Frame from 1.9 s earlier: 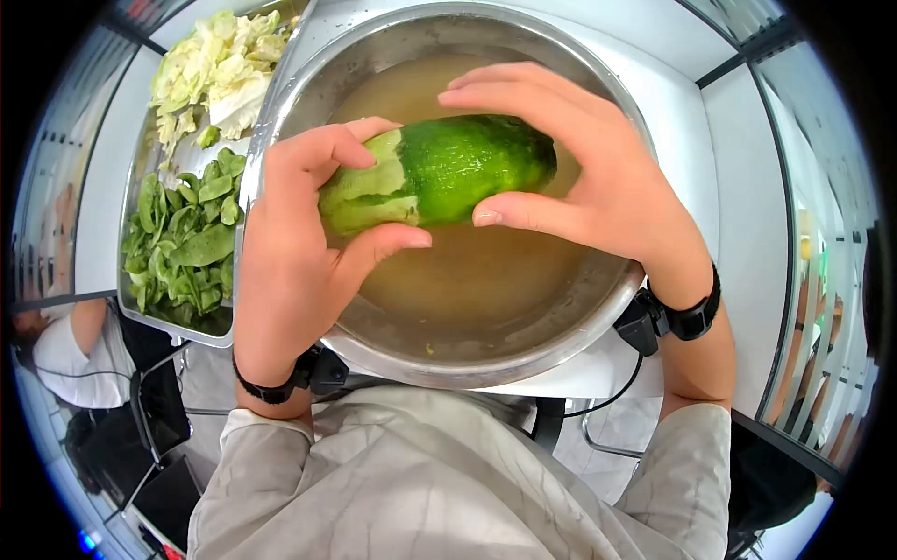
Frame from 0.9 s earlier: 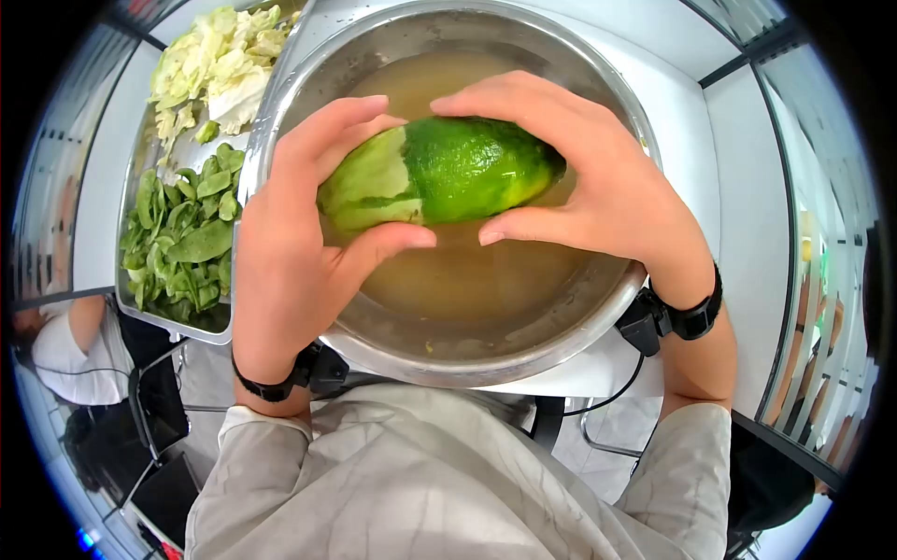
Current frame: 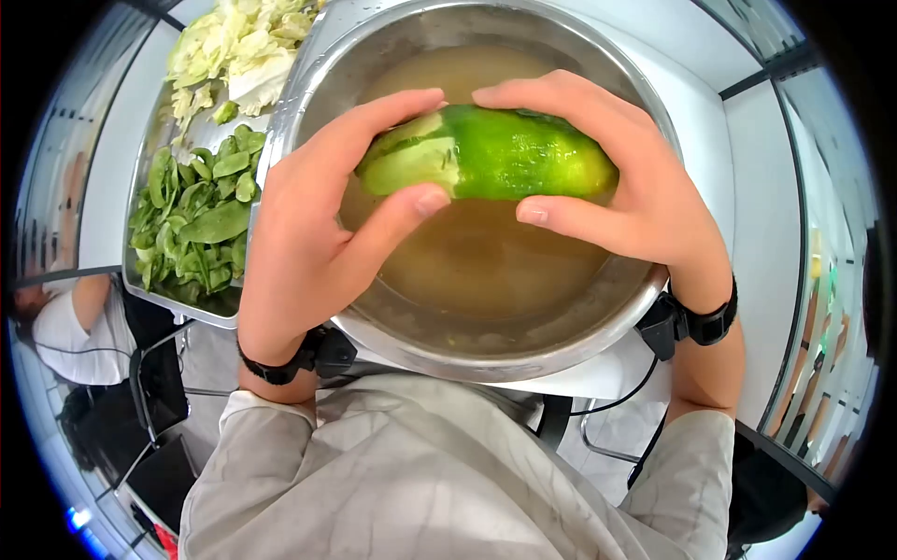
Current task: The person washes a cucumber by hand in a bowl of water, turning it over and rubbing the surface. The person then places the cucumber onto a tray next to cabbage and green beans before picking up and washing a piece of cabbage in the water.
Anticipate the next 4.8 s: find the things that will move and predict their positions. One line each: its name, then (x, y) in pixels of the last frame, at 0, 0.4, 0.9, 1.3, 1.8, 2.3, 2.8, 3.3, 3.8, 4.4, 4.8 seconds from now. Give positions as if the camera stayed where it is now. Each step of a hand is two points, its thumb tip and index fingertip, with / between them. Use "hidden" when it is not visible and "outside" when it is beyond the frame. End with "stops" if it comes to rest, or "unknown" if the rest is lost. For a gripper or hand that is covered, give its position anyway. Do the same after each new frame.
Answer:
partly peeled cucumber half: (486, 155) (480, 154) (478, 159) (472, 163) (473, 173) (472, 177) (472, 179) (473, 179) (469, 184) (479, 153) (496, 154)
left hand: (418, 190)/(425, 103) (430, 207)/(419, 97) (432, 217)/(428, 108) (430, 227)/(420, 116) (433, 238)/(426, 136) (434, 240)/(435, 147) (435, 238)/(436, 146) (434, 240)/(435, 150) (434, 240)/(437, 148) (419, 212)/(419, 103) (419, 213)/(422, 95)
right hand: (528, 211)/(487, 99) (528, 214)/(481, 110) (528, 210)/(495, 114) (521, 209)/(478, 126) (520, 219)/(492, 158) (523, 216)/(499, 170) (524, 216)/(495, 172) (531, 219)/(494, 173) (527, 222)/(486, 174) (528, 196)/(525, 86) (528, 206)/(533, 100)

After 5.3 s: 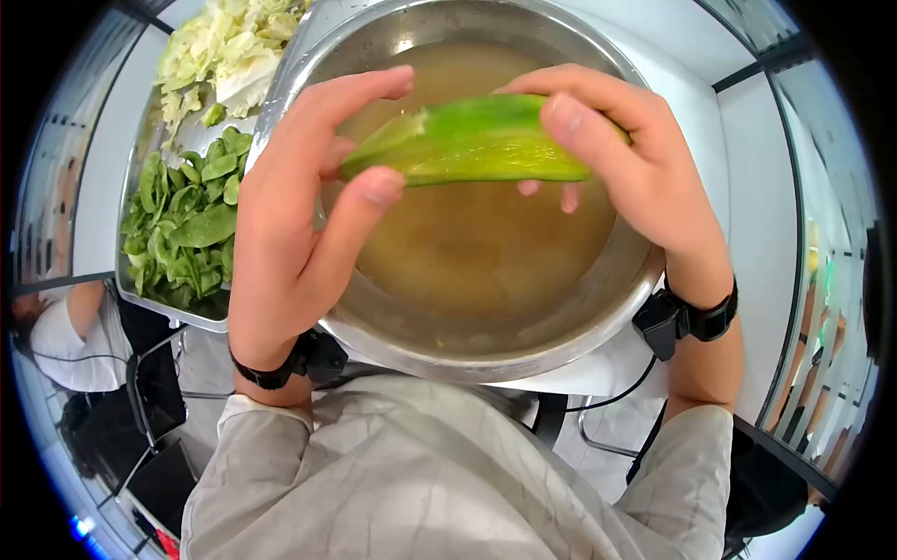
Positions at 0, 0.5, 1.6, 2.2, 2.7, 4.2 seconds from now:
partly peeled cucumber half: (479, 141) (476, 161) (477, 211) stops
left hand: (401, 184)/(393, 77) (407, 212)/(421, 110) (413, 256)/(425, 175) (415, 259)/(424, 181) (414, 261)/(420, 186) (412, 252)/(414, 186)
right hand: (540, 108)/(502, 105) (517, 220)/(498, 106) (528, 247)/(499, 158) (529, 254)/(495, 158) (530, 254)/(495, 160) (531, 249)/(496, 167)

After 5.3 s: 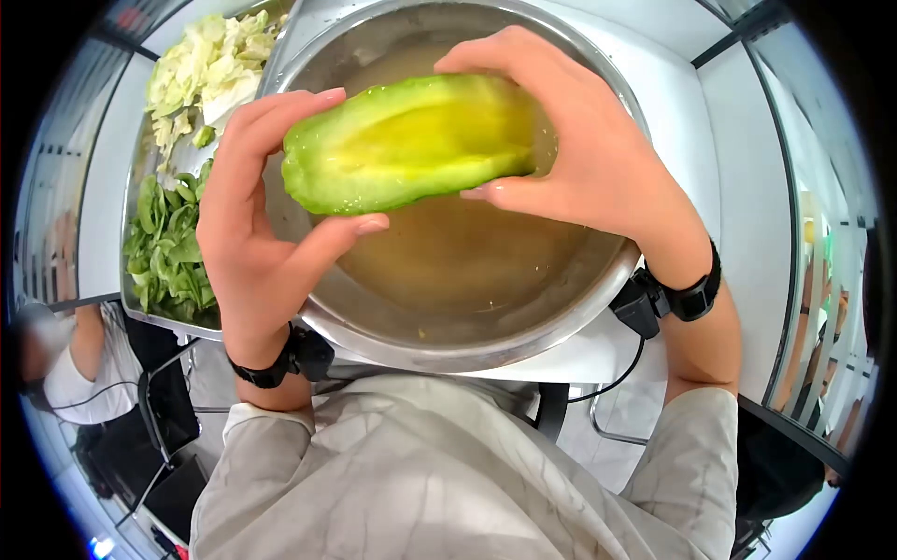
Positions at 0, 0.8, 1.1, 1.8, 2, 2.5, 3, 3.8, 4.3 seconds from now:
partly peeled cucumber half: (411, 143) (425, 139) (417, 135) (400, 135) (389, 128) (380, 120) (393, 141) (380, 125) (372, 119)
left hand: (369, 215)/(328, 103) (381, 203)/(365, 90) (386, 204)/(348, 89) (374, 213)/(331, 98) (366, 200)/(319, 91) (358, 195)/(305, 88) (382, 214)/(322, 99) (359, 190)/(308, 95) (349, 173)/(299, 92)
right hand: (486, 174)/(449, 70) (497, 163)/(445, 72) (483, 171)/(429, 70) (480, 173)/(405, 170) (483, 164)/(436, 146) (476, 172)/(435, 128) (455, 191)/(423, 150) (468, 177)/(467, 163) (496, 187)/(513, 180)

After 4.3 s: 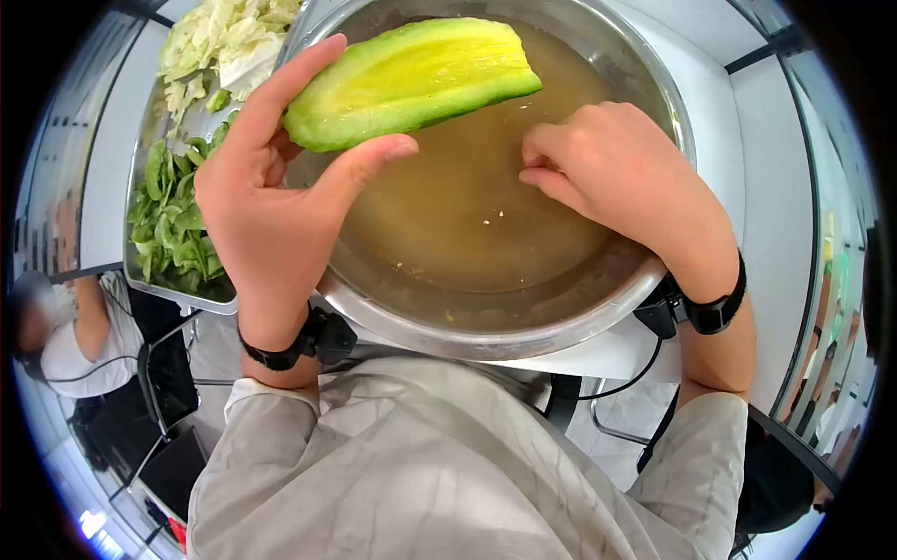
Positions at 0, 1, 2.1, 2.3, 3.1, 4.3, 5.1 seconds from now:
partly peeled cucumber half: (413, 83) (421, 88) (418, 83) (418, 84) (400, 71) (451, 103) (458, 110)
left hand: (383, 139)/(334, 47) (401, 161)/(345, 43) (393, 155)/(337, 39) (393, 155)/(337, 40) (371, 137)/(314, 43) (411, 177)/(377, 51) (421, 186)/(378, 48)
right hand: (534, 169)/(551, 163) (520, 148)/(453, 108) (520, 140)/(496, 110) (519, 137)/(504, 107) (520, 161)/(540, 151) (540, 137)/(492, 24) (535, 144)/(491, 31)

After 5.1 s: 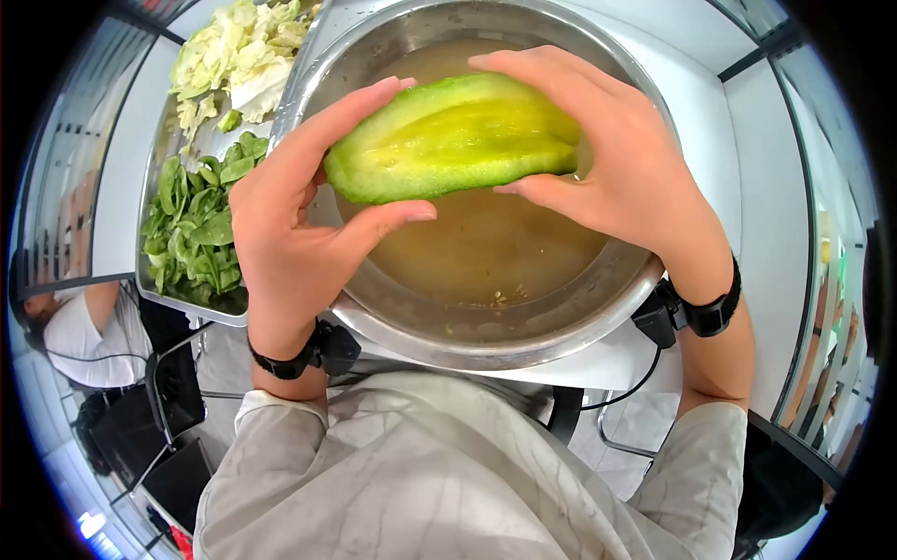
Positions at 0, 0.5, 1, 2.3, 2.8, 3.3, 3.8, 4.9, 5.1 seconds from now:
partly peeled cucumber half: (453, 137) (450, 134) (447, 130) (481, 129) (481, 130) (482, 119) (466, 129) (459, 130) (456, 143)
right hand: (527, 166)/(481, 62) (530, 164)/(484, 62) (526, 169)/(486, 60) (535, 169)/(547, 52) (532, 171)/(544, 61) (548, 133)/outside (524, 201)/(481, 40) (513, 149)/(463, 64) (507, 175)/(454, 66)

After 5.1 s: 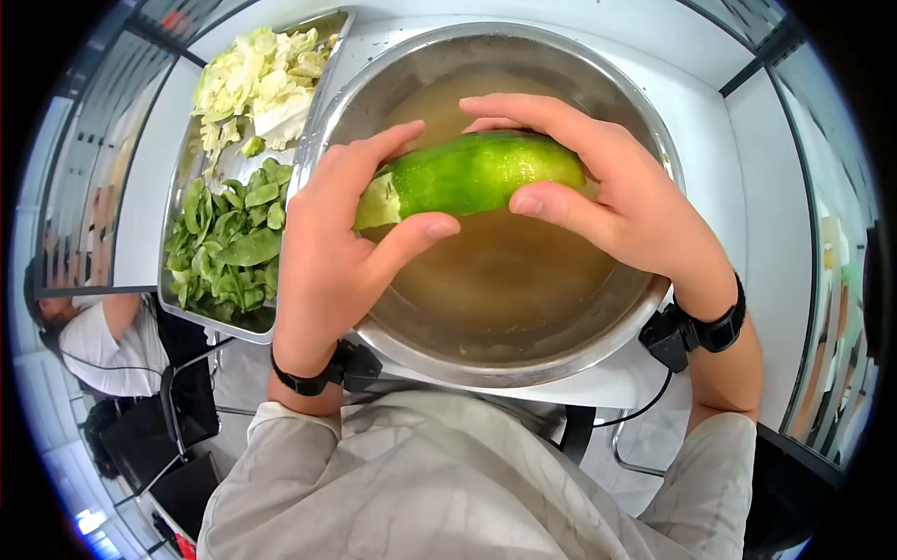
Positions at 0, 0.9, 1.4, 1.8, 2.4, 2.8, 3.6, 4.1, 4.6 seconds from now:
partly peeled cucumber half: (469, 175) (448, 158) (147, 130) (196, 160) (219, 170) stops
small pale cabbage leaf piece: (220, 134) (220, 134) (220, 134) (220, 134) (220, 134) (220, 134) (220, 134) (224, 132) (174, 104)
left hand: (449, 230)/(414, 133) (425, 213)/(392, 119) (119, 144)/(142, 139) (183, 139)/(193, 161) (216, 145)/(212, 170) (216, 143)/(203, 169) (214, 136)/(202, 124) (221, 131)/(210, 133) (175, 111)/(168, 108)
right hand: (515, 208)/(466, 108) (533, 179)/(505, 81) (548, 121)/(536, 24) (547, 128)/(533, 32) (542, 136)/(527, 41) (544, 140)/(526, 43) (541, 146)/(518, 55) (540, 148)/(514, 60) (535, 153)/(507, 72)

